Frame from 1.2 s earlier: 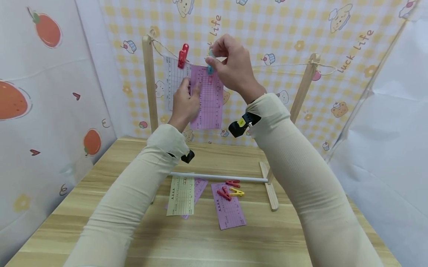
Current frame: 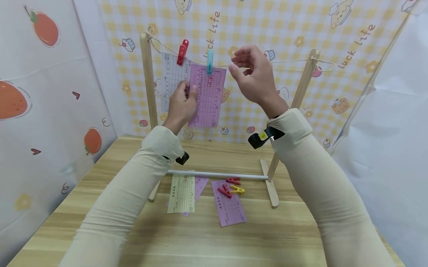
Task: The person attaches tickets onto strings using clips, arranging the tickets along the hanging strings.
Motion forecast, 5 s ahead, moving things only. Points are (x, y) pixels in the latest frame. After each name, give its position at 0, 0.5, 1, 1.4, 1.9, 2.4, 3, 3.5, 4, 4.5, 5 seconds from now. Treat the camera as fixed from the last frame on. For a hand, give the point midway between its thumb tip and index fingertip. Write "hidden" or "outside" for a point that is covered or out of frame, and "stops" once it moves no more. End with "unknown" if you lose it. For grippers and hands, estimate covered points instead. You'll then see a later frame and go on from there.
left hand: (193, 87) (188, 95) (182, 105) (179, 120) (179, 133) (177, 150) (176, 163) (176, 170) (177, 180) (178, 182) (178, 186)
right hand: (230, 58) (240, 75) (243, 94) (245, 109) (245, 127) (243, 145) (238, 164) (236, 174) (235, 183) (235, 188) (235, 191)

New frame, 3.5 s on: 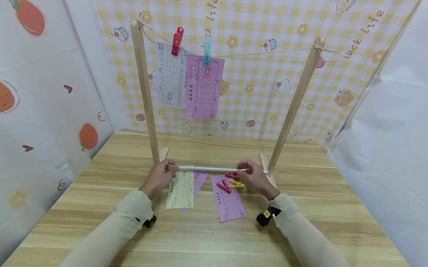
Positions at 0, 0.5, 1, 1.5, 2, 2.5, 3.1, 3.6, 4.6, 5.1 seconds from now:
yellow ticket: (181, 188) (181, 188) (180, 189) (181, 190) (177, 190) (178, 192) (178, 191) (180, 185) (194, 176) (201, 171)
yellow clip: (236, 185) (236, 185) (235, 184) (235, 185) (235, 185) (235, 184) (235, 182) (238, 180) (239, 175) (241, 171)
purple ticket: (198, 181) (198, 181) (198, 181) (198, 181) (195, 184) (193, 188) (193, 189) (183, 196) stops
left hand: (174, 166) (175, 176) (176, 178) (176, 182) (173, 181) (171, 183) (173, 181) (177, 176) (189, 166) (195, 162)
right hand: (235, 169) (235, 178) (234, 184) (234, 187) (234, 189) (234, 187) (236, 186) (237, 184) (239, 179) (240, 175)

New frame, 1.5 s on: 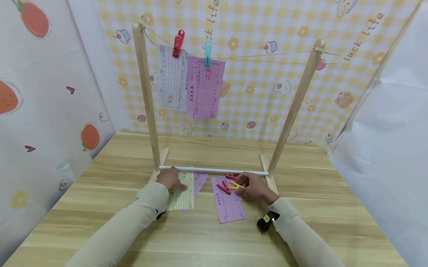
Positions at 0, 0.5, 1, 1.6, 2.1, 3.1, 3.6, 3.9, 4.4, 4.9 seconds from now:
yellow ticket: (181, 191) (178, 191) (178, 193) (179, 192) (181, 185) (194, 177) (201, 172) (204, 168) (210, 162) (215, 160)
yellow clip: (235, 186) (236, 186) (235, 185) (236, 183) (238, 181) (240, 176) (241, 173) (242, 169) (243, 164) (245, 160)
purple ticket: (199, 182) (195, 185) (193, 188) (193, 189) (183, 196) stops
left hand: (177, 183) (173, 182) (172, 184) (173, 181) (177, 177) (189, 167) (195, 163) (199, 160) (204, 155) (210, 150)
right hand: (234, 188) (235, 190) (234, 188) (236, 187) (238, 185) (239, 180) (241, 176) (241, 173) (242, 169) (244, 165)

